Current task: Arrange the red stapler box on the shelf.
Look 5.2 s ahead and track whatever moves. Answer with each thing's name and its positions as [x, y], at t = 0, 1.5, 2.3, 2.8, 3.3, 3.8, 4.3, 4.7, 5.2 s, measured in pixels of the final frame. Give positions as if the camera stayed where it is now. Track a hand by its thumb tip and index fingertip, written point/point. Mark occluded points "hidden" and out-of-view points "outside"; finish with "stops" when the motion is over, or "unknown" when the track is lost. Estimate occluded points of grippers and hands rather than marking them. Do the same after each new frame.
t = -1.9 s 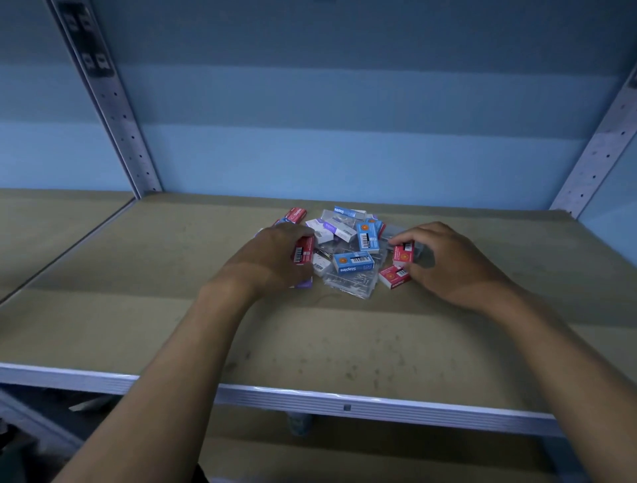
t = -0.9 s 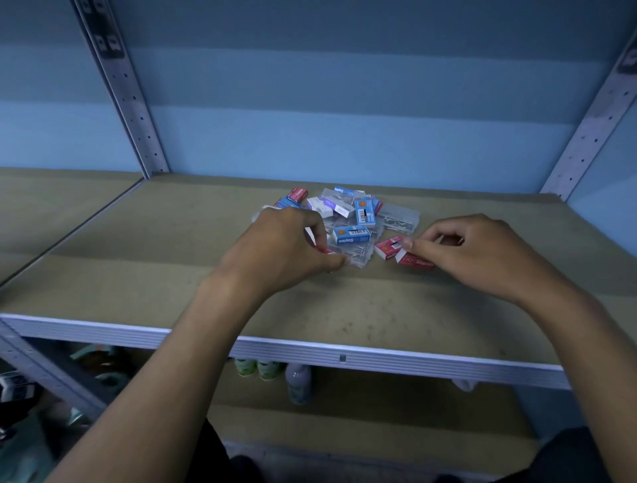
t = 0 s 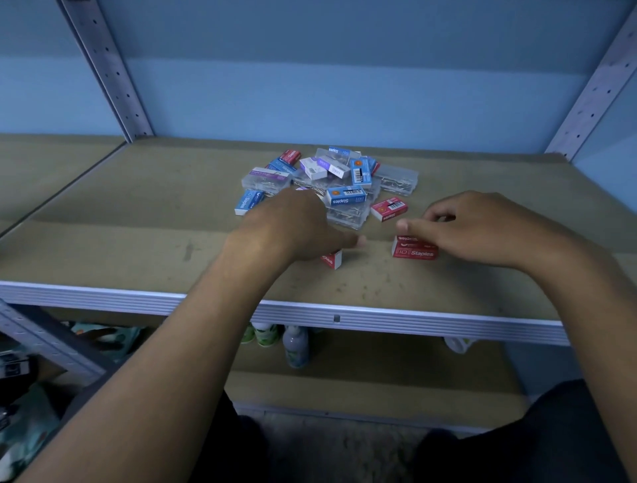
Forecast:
red staples box: [332, 259] [426, 274] [456, 282] [443, 280] stops
red staples box: [415, 248] [483, 268] [496, 283] stops
blue staples box: [345, 195] [345, 195] [345, 195] [345, 195] [345, 195] [345, 195] [345, 196] [351, 197] [352, 214]
blue staples box: [360, 171] [360, 171] [360, 171] [360, 171] [360, 171] [360, 171] [363, 182] [379, 178] [409, 209]
left hand: [367, 234]/[317, 238] [428, 273]/[442, 261] [453, 282]/[469, 270] [455, 259]/[455, 249] [365, 204]/[367, 184] [340, 203]/[334, 177] [345, 202]/[344, 187] [348, 192]/[349, 186] [349, 195]/[339, 209]
right hand: [396, 220]/[420, 241] [491, 262]/[489, 261] [509, 280]/[496, 272] [497, 245]/[489, 254] [432, 215]/[420, 204] [379, 198]/[362, 161] [369, 191]/[351, 178] [375, 181]/[370, 176] [389, 187]/[405, 201]

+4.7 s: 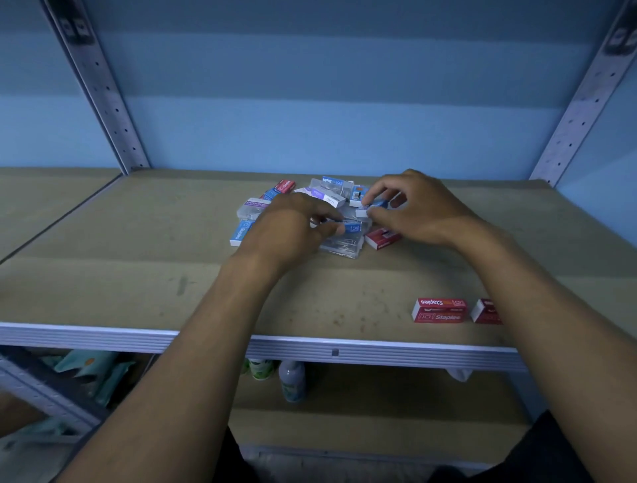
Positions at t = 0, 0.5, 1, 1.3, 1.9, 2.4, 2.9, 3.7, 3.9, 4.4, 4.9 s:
blue staples box: [345, 227] [347, 244] [346, 266] [345, 267] [350, 266] [350, 266] [380, 257] [550, 293] [560, 306] [560, 313] [555, 314]
blue staples box: [372, 208] [403, 238] [411, 265] [412, 264] [413, 242] [404, 269] [444, 268] [630, 304] outside outside outside
left hand: [342, 222]/[343, 216] [344, 226]/[334, 239] [344, 253]/[337, 264] [348, 254]/[346, 248] [353, 271]/[360, 249] [355, 265]/[361, 251] [386, 256]/[392, 241] [585, 299]/[589, 257] [599, 315]/[606, 270] [602, 326]/[608, 281] [552, 272]/[539, 250]
right hand: [369, 210]/[364, 206] [383, 217]/[399, 230] [383, 251]/[411, 260] [394, 251]/[407, 247] [409, 250]/[383, 221] [404, 269]/[389, 257] [438, 262]/[428, 253] [618, 298]/[613, 288] [633, 307]/[624, 296] [632, 315]/[623, 306] [592, 272]/[583, 271]

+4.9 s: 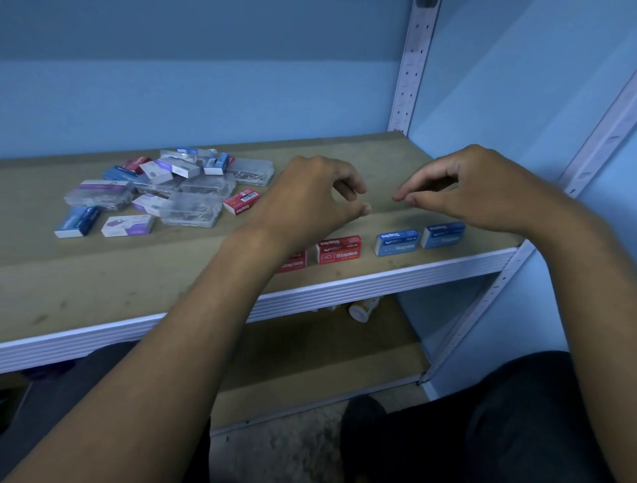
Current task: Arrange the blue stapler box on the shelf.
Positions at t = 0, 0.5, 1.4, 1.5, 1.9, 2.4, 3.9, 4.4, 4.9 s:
purple and white staples box: [127, 225] [127, 225] [147, 223] [146, 225] [125, 250] [118, 260] [100, 252] [116, 260] [155, 277]
purple and white staples box: [150, 204] [150, 204] [150, 204] [151, 206] [128, 222] [139, 230] [161, 241] [176, 242] [221, 263]
left hand: [371, 205]/[364, 188] [239, 199]/[234, 191] [127, 233]/[125, 209] [122, 235]/[119, 216] [98, 266]/[76, 248] [115, 257]/[99, 239] [90, 259]/[91, 246] [106, 263]/[108, 250] [151, 280]/[155, 263]
right hand: [405, 200]/[397, 200] [276, 194]/[264, 194] [144, 211]/[132, 206] [148, 210]/[134, 207] [135, 230]/[128, 215] [145, 226]/[135, 227] [152, 236]/[122, 245] [165, 241]/[131, 242] [203, 267]/[180, 261]

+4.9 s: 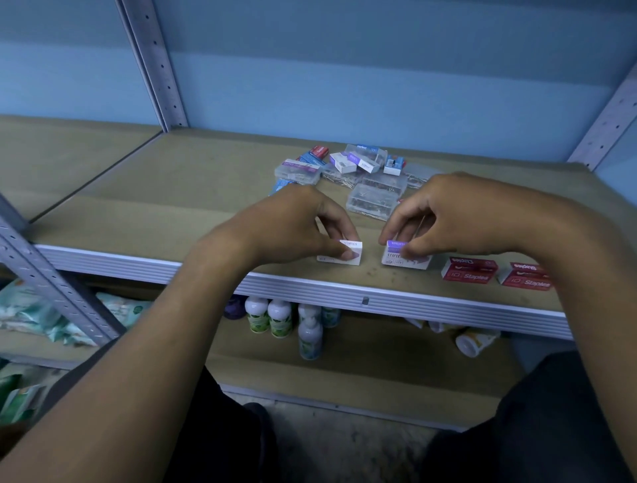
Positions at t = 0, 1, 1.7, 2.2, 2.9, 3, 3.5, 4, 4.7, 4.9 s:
clear paper clip box: [298, 172] hidden [306, 171] [310, 168] [322, 173] [326, 184] [339, 207] [328, 213] [247, 199] [229, 202]
clear paper clip box: [373, 200] [373, 200] [369, 199] [368, 198] [385, 198] [388, 203] [394, 217] [393, 217] [319, 203] [296, 214]
left hand: [355, 254]/[356, 241] [343, 206]/[338, 195] [324, 177]/[308, 169] [323, 176]/[309, 156] [345, 202]/[326, 164] [347, 216]/[328, 179] [356, 231]/[342, 201] [324, 218]/[330, 193] [232, 197]/[241, 180] [211, 199]/[223, 181]
right hand: [398, 256]/[380, 245] [381, 220]/[369, 204] [366, 213]/[352, 188] [371, 212]/[352, 183] [391, 187]/[376, 185] [395, 191]/[381, 190] [399, 202]/[380, 198] [388, 209]/[377, 193] [317, 196]/[308, 177] [291, 206]/[283, 189]

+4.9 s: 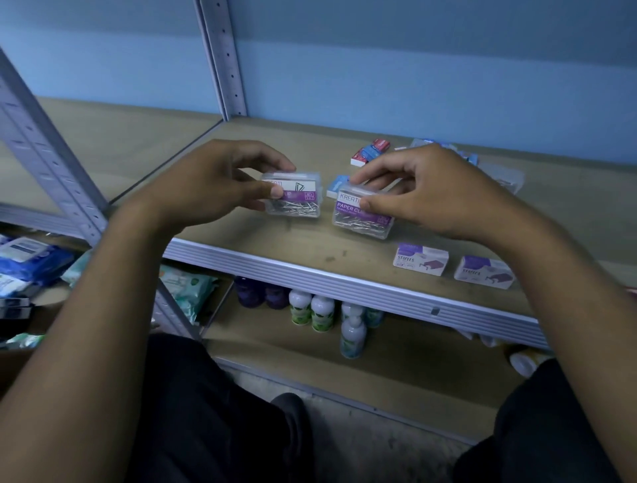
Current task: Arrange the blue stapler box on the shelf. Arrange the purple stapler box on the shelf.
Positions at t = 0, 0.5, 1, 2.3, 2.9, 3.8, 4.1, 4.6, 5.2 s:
clear paper clip box: [292, 195] [283, 215] [251, 214] stops
clear paper clip box: [363, 212] [345, 233] [352, 235] stops
blue staples box: [337, 185] [337, 185] [337, 185] [337, 185] [350, 190] [387, 179] [392, 201] [394, 207] [392, 207]
blue staples box: [468, 162] [468, 162] [468, 162] hidden [461, 180] [456, 194] [446, 198] [439, 216] [442, 217]
left hand: [279, 192]/[292, 174] [267, 208]/[283, 192] [279, 211]/[288, 179] [356, 202]/[353, 165] [359, 206]/[357, 178] [407, 189]/[376, 169] [414, 193]/[381, 184] [411, 209]/[383, 191] [390, 211]/[401, 197]
right hand: [362, 204]/[353, 185] [339, 225]/[329, 207] [335, 215]/[334, 204] [448, 197]/[449, 170] [474, 192]/[445, 171] [466, 188]/[443, 170] [452, 197]/[436, 186] [443, 226]/[447, 205] [444, 210]/[438, 202]

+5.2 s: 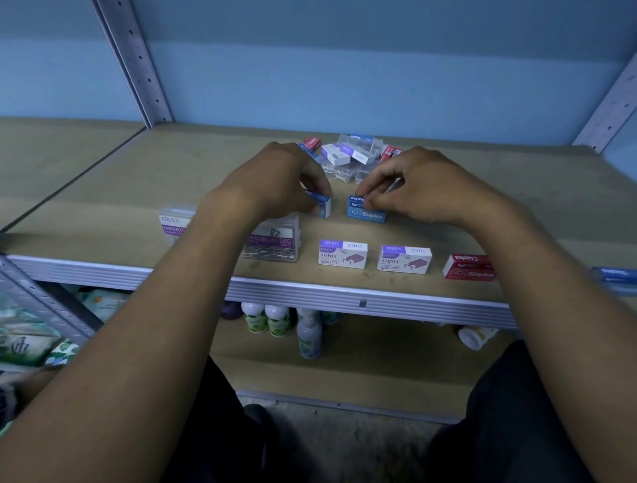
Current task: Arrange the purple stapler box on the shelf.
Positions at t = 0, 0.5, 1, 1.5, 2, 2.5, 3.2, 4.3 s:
blue staples box: [318, 204] [371, 198] [493, 210] [596, 240] [607, 252] [598, 253] stops
blue staples box: [366, 209] [422, 204] [555, 217] outside outside outside stops
left hand: [316, 209]/[326, 194] [370, 197]/[381, 182] [498, 209]/[506, 195] [600, 238]/[611, 224] [613, 252]/[624, 238] [612, 241]/[605, 226] [428, 178]/[429, 167] [342, 161]/[318, 146]
right hand: [368, 202]/[361, 196] [429, 197]/[418, 191] [566, 212]/[555, 202] outside outside outside [505, 180]/[490, 174] [357, 172]/[347, 142]

